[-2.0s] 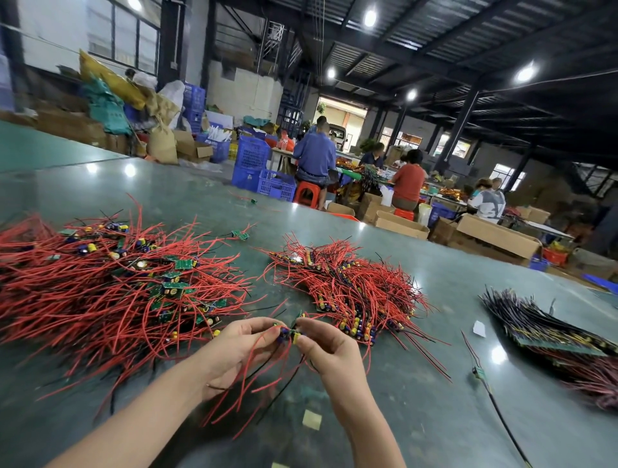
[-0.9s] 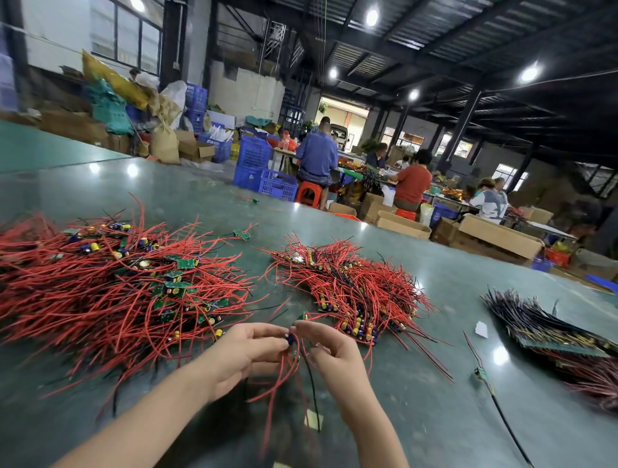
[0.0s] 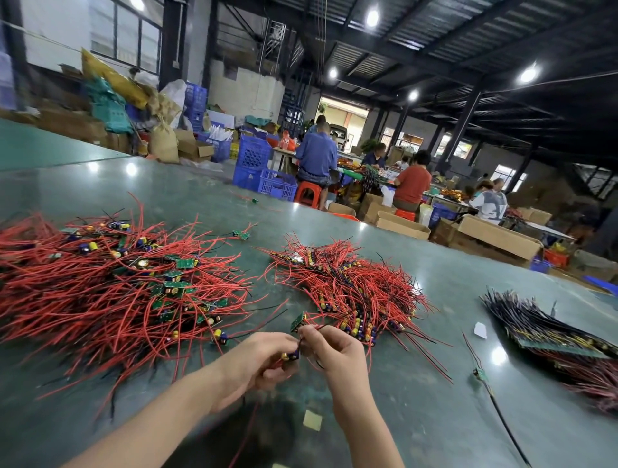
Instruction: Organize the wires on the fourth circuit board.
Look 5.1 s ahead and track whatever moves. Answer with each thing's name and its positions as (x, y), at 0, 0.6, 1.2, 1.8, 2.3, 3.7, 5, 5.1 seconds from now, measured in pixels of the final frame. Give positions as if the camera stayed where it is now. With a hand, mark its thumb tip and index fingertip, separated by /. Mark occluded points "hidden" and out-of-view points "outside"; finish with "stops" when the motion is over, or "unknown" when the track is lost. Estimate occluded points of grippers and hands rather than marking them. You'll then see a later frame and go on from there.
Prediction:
small circuit board with red and black wires: (291, 355) (271, 334) (261, 333) (255, 332) (242, 329) (312, 340) (263, 343) (260, 341)
left hand: (302, 351)/(306, 358) (300, 329)/(294, 347) (287, 332)/(281, 343) (279, 327)/(274, 341) (270, 326)/(263, 340) (306, 360)/(311, 334) (287, 325)/(283, 349) (282, 322)/(277, 344)
right hand: (301, 329)/(297, 345) (312, 326)/(301, 327) (326, 323)/(316, 318) (336, 321)/(329, 319) (337, 321)/(329, 316) (310, 315)/(301, 321) (311, 319)/(310, 323) (318, 316)/(314, 321)

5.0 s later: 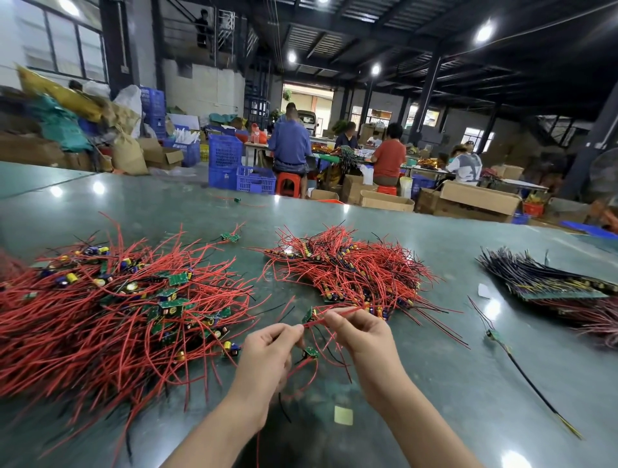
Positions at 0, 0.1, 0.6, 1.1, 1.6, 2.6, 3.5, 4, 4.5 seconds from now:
small circuit board with red and black wires: (280, 349) (276, 347) (269, 343) (282, 343) (226, 307) (208, 301) stops
small circuit board with red and black wires: (311, 353) (311, 353) (311, 353) (311, 353) (311, 353) (312, 338) (300, 327) (264, 314) (297, 362)
left hand: (300, 325)/(301, 351) (294, 322)/(294, 347) (286, 323)/(284, 343) (297, 328)/(292, 349) (250, 291)/(253, 310) (312, 340)/(317, 337) (299, 332)/(304, 329) (261, 305)/(270, 312) (314, 346)/(328, 354)
right hand: (324, 314)/(324, 318) (331, 309)/(328, 315) (348, 301)/(337, 307) (356, 299)/(349, 308) (350, 298)/(337, 292) (317, 328)/(317, 325) (328, 311)/(320, 310) (369, 295)/(345, 309) (297, 360)/(289, 331)

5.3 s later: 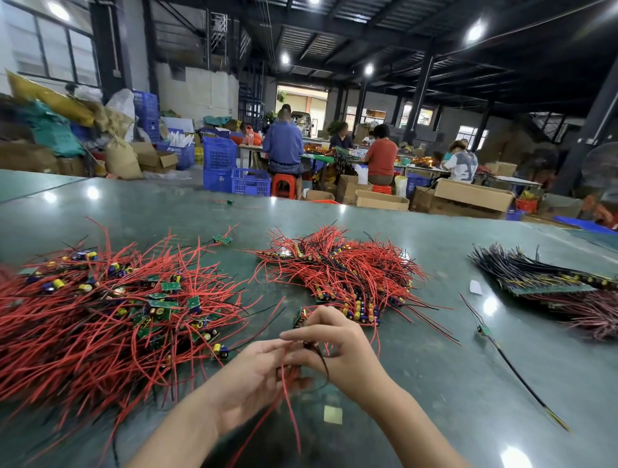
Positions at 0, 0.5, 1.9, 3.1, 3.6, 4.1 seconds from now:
small circuit board with red and black wires: (307, 347) (308, 356) (266, 355) (257, 353) stops
left hand: (304, 346)/(321, 350) (308, 363)/(313, 356) (296, 350)/(301, 328) (291, 344)/(284, 346) (282, 330)/(272, 345) (282, 340)/(286, 337)
right hand: (284, 352)/(280, 327) (316, 308)/(308, 321) (307, 326)/(300, 330) (338, 338)/(343, 328) (299, 343)/(291, 310) (302, 322)/(293, 334)

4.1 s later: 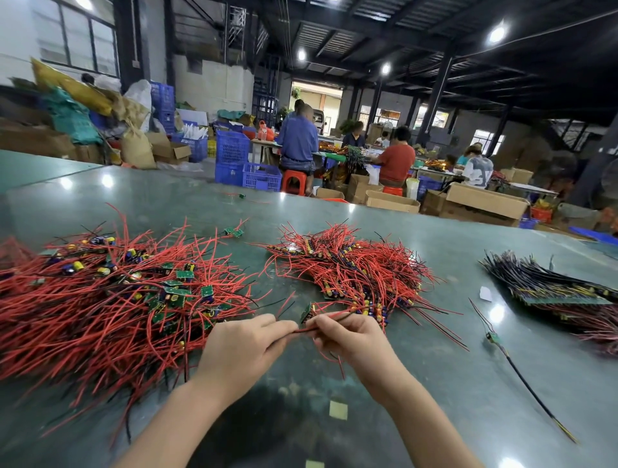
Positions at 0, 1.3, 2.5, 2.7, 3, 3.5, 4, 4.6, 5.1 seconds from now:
small circuit board with red and black wires: (266, 340) (251, 326) (271, 332) (265, 324) (272, 331) (257, 328) (270, 331) (324, 326) (344, 301)
left hand: (293, 333)/(296, 331) (280, 319)/(273, 325) (300, 320)/(292, 338) (292, 309)/(290, 330) (301, 322)/(292, 335) (282, 318)/(279, 329) (294, 327)/(307, 316) (296, 330)/(282, 350) (292, 315)/(280, 344)
right hand: (313, 317)/(304, 328) (344, 306)/(336, 306) (322, 306)/(308, 305) (312, 317)/(305, 302) (335, 300)/(315, 316) (349, 295)/(334, 310) (370, 284)/(354, 292) (416, 281)/(400, 288) (433, 283)/(416, 282)

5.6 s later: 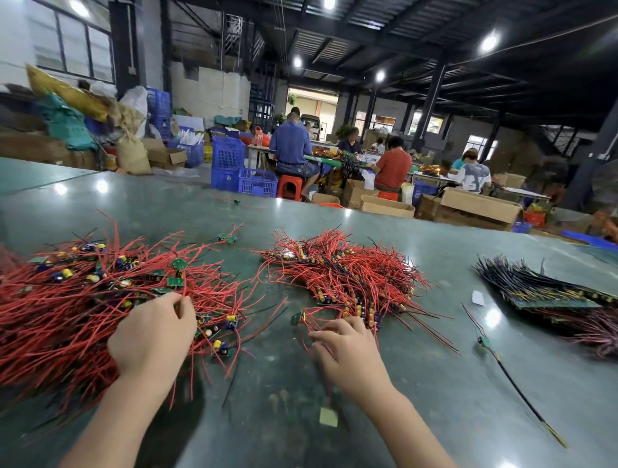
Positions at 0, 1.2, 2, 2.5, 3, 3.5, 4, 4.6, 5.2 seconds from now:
small circuit board with red and black wires: hidden (292, 326) (312, 321) (310, 328) (311, 330) (342, 303) (311, 334) (307, 340) (306, 346)
small circuit board with red and black wires: hidden (285, 350) (294, 332) (298, 335) (302, 338) (300, 335) (291, 368) stops
left hand: (178, 291)/(178, 303) (292, 328)/(291, 324) (296, 349)/(300, 320) (311, 355)/(301, 338) (314, 363)/(303, 343) (306, 348)/(303, 333) (301, 337)/(307, 320) (306, 359)/(311, 344) (305, 350)/(315, 359)
right hand: (313, 340)/(306, 331) (313, 322)/(306, 306) (310, 326)/(314, 317) (297, 337)/(304, 331) (304, 330)/(304, 335) (342, 301)/(335, 302) (310, 325)/(301, 316) (307, 323)/(308, 322) (306, 323)/(307, 325)

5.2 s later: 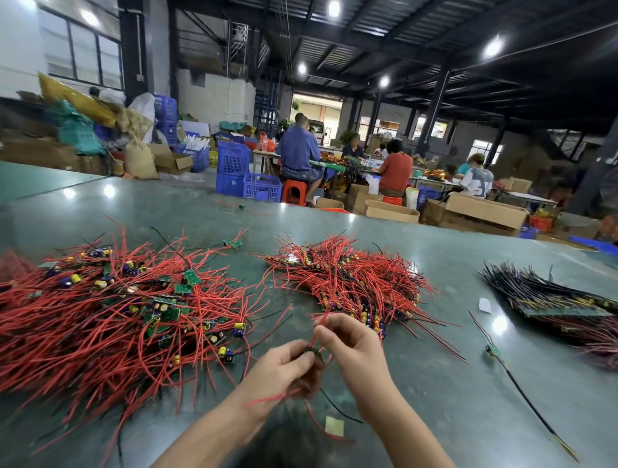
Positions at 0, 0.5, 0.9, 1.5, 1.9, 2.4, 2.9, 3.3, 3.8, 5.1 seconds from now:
small circuit board with red and black wires: (312, 353) (299, 362) (297, 365) (302, 376) (282, 333) (295, 320) (321, 350) (318, 347) (292, 357) (286, 353)
left hand: (311, 357)/(320, 367) (307, 340)/(305, 370) (306, 345)/(302, 375) (318, 355)/(311, 389) (284, 330)/(300, 334) (301, 339)/(299, 313) (312, 345)/(324, 347) (319, 367)/(314, 354) (309, 344)/(286, 351) (296, 348)/(279, 357)
right hand: (311, 330)/(313, 332) (312, 328)/(319, 333) (333, 315)/(337, 314) (370, 299)/(371, 297) (366, 298)/(372, 285) (312, 324)/(312, 301) (311, 330)/(313, 314) (316, 328)/(317, 318) (311, 325)/(309, 325) (354, 301)/(347, 294)

